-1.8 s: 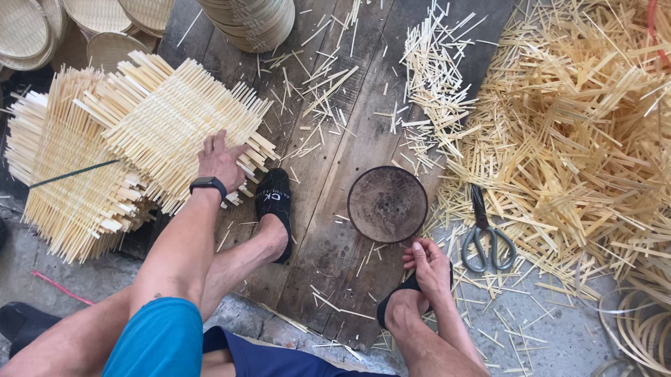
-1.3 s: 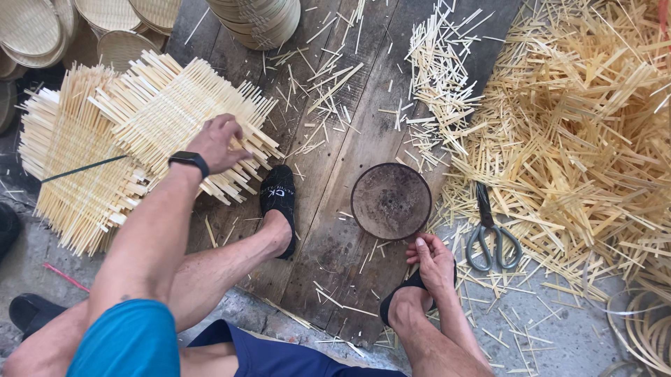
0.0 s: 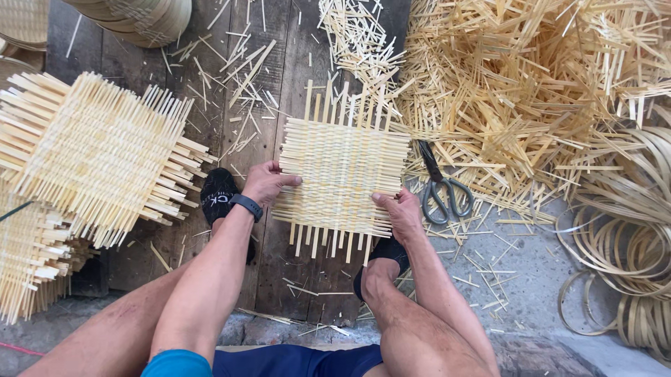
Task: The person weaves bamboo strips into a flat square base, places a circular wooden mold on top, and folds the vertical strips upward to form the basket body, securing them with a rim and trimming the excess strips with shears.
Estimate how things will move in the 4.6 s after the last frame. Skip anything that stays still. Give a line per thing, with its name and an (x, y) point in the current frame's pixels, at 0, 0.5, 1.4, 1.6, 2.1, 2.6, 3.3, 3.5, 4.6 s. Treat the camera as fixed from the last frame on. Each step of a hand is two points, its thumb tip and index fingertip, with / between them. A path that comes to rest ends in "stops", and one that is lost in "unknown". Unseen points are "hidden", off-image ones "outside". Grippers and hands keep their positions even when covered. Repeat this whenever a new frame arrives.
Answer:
square woven bamboo mat: (341, 175) (340, 172) (336, 155) (337, 152) (345, 147) (342, 147) (345, 148) stops
bunch of bamboo hoops: (621, 239) (621, 239) (621, 239) (621, 239) (666, 240) (561, 277) (560, 292) (552, 288) (589, 306)
white plastic tie strip: hidden hidden outside outside outside outside outside outside (649, 192)
left hand: (298, 180)/(291, 169) (298, 176)/(287, 161) (331, 215)/(350, 177) (330, 213)/(349, 177) (334, 210)/(355, 172) (334, 208)/(351, 170) (338, 210)/(356, 169) stops
right hand: (374, 197)/(378, 188) (373, 192)/(378, 185) (536, 203)/(550, 206) (630, 220)/outside (655, 218)/outside (560, 321)/(566, 299) (575, 239)/(604, 230) (574, 246)/(585, 243) (568, 218)/(568, 218)

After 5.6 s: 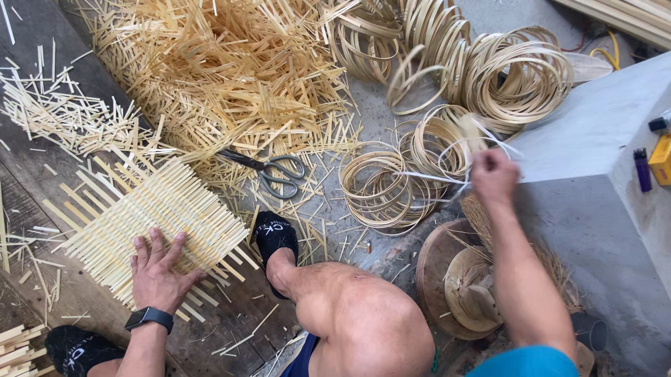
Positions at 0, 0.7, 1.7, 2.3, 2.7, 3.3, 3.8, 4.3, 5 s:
square woven bamboo mat: (159, 232) (156, 228) (159, 228) (156, 232) (162, 243) (157, 235) (158, 234) (154, 232) (135, 258)
bamboo rim hoop: hidden hidden hidden hidden hidden (429, 112) (431, 126) (426, 116) (283, 127)
white plastic tie strip: (461, 173) (451, 133) (477, 147) (585, 282) outside (300, 52) stops
left hand: (207, 274)/(183, 234) (206, 276)/(183, 233) (208, 272)/(185, 231) (208, 270)/(183, 231) (209, 280)/(188, 239) (205, 275)/(180, 235) (206, 276)/(181, 235) (204, 273)/(179, 232) (245, 235)/(213, 195)
right hand: (477, 152)/(476, 157) (432, 153)/(433, 159) (545, 136)/(549, 146) (518, 6)/outside (273, 40)/outside (403, 129)/(410, 126) (461, 113)/(473, 108) (428, 156)/(437, 155) (258, 209)/(268, 198)

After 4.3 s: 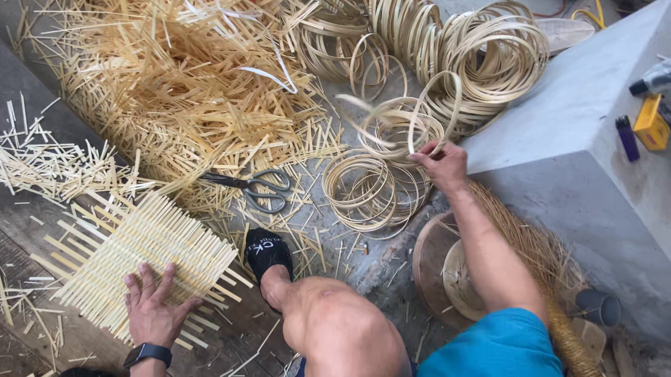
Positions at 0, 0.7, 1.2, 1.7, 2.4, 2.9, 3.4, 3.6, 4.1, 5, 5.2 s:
square woven bamboo mat: (147, 268) (131, 288) stops
bamboo rim hoop: (404, 115) (240, 158) (169, 302) (188, 308) (217, 343) (163, 310) (148, 288) (151, 285) (151, 285) (166, 270) (167, 272)
left hand: (203, 301)/(172, 263) (228, 266)/(190, 230) (91, 318)/(112, 286) (75, 314)/(135, 292) (53, 304)/(144, 321) (30, 323)/(112, 311) (48, 299)/(79, 307) (46, 301)/(77, 315) (57, 299)/(84, 311) (137, 304)/(126, 303) (140, 304)/(123, 302)
right hand: (411, 155)/(420, 153) (228, 244)/(238, 230) (125, 291)/(128, 263) (119, 297)/(119, 282) (138, 320)/(108, 326) (105, 265)/(100, 249) (149, 206)/(169, 232) (153, 200)/(180, 228) (154, 200)/(187, 225) (190, 236)/(188, 226) (190, 237)/(188, 227)

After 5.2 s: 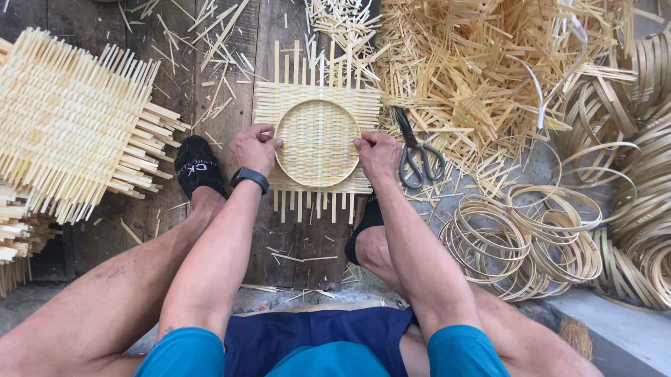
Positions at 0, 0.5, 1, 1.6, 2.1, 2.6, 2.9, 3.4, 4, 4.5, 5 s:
square woven bamboo mat: (317, 137) (317, 137) (317, 137) (317, 137) (318, 113) (322, 112) (325, 115) (321, 121) (320, 136) (327, 141) (331, 149)
left hand: (279, 142)/(272, 128) (280, 136)/(277, 125) (283, 137)/(278, 128) (280, 143)/(275, 137) (322, 101)/(320, 95) (325, 97)/(321, 94) (327, 97)/(323, 97) (325, 96)/(319, 102) (320, 91)/(310, 106) (335, 127)/(322, 94) (313, 201)/(331, 194)
right hand: (358, 140)/(363, 132) (362, 142)/(366, 138) (361, 139)/(364, 135) (361, 149)/(365, 143) (299, 180)/(295, 136) (298, 178)/(298, 142) (299, 170)/(294, 142) (336, 100)/(335, 100) (346, 101)/(341, 133) (482, 85)/(469, 109) (420, 176)/(428, 173)

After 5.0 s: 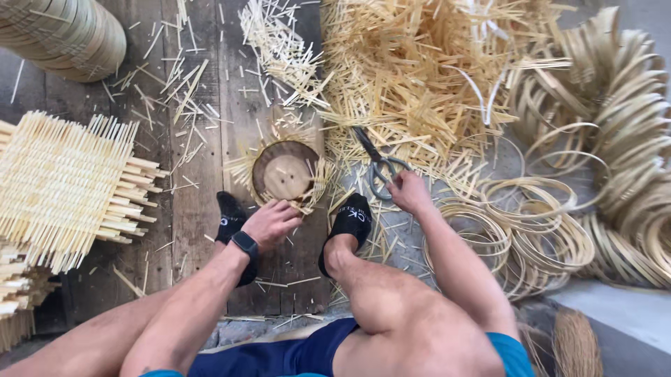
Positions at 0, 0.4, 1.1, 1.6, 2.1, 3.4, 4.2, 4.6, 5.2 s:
square woven bamboo mat: (285, 175) (285, 167) (292, 154) (289, 162) (289, 162) (288, 158) (290, 164) (283, 158) (286, 159)
round wooden mold: (286, 174) (286, 166) (290, 156) (289, 161) (288, 161) (291, 165) (291, 172) (283, 162) (286, 160)
metal shears: (380, 164) (372, 167) (375, 190) (347, 169) (343, 163) (341, 160) (334, 158) (345, 162) (349, 159)
bamboo rim hoop: (286, 174) (286, 166) (290, 156) (289, 161) (288, 161) (291, 165) (291, 172) (283, 162) (286, 160)
left hand: (286, 226)/(299, 217) (310, 187)/(294, 144) (297, 187)/(305, 139) (298, 188)/(298, 144) (302, 183)/(304, 148) (303, 188)/(298, 149) (291, 193)/(311, 165) (308, 177)/(284, 139) (303, 189)/(297, 146)
right hand: (390, 186)/(398, 182) (382, 191)/(391, 174) (365, 201)/(384, 204) (347, 179)/(362, 165) (349, 180)/(359, 159) (356, 166)/(361, 157) (344, 164)/(358, 151) (363, 171)/(368, 160) (353, 169)/(361, 150)

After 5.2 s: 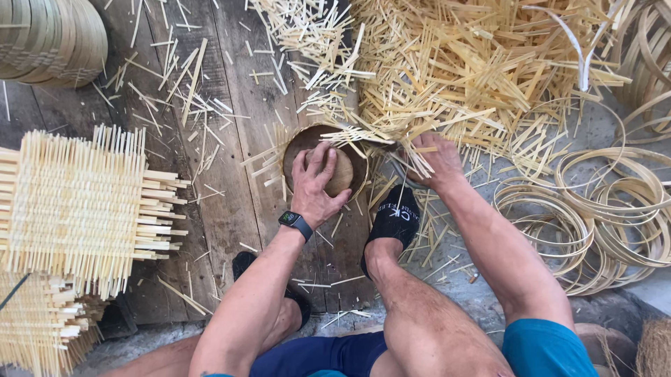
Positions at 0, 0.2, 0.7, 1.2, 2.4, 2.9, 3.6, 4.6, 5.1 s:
round wooden mold: (325, 167) (326, 169) (326, 170) (325, 169) (331, 178) (332, 166) (333, 172) (337, 172) (338, 177)
metal shears: (398, 150) (375, 146) (380, 150) (382, 150) (420, 135) (441, 168) (423, 141) stops
bamboo rim hoop: (325, 167) (326, 169) (326, 170) (325, 169) (331, 178) (332, 166) (333, 172) (337, 172) (338, 177)
left hand: (347, 196)/(336, 151) (344, 199)/(339, 155) (351, 190)/(333, 143) (342, 200)/(345, 153) (340, 212)/(358, 190) (357, 190)/(356, 157) (326, 130)/(320, 127) (297, 133)/(294, 134) (304, 163)/(298, 162)
right hand: (404, 163)/(413, 138) (389, 151)/(399, 135) (398, 155)/(406, 136) (395, 153)/(407, 145) (418, 152)/(437, 150) (446, 177)/(465, 180) (417, 168)/(433, 153) (373, 176)/(374, 177) (373, 178)/(373, 185)

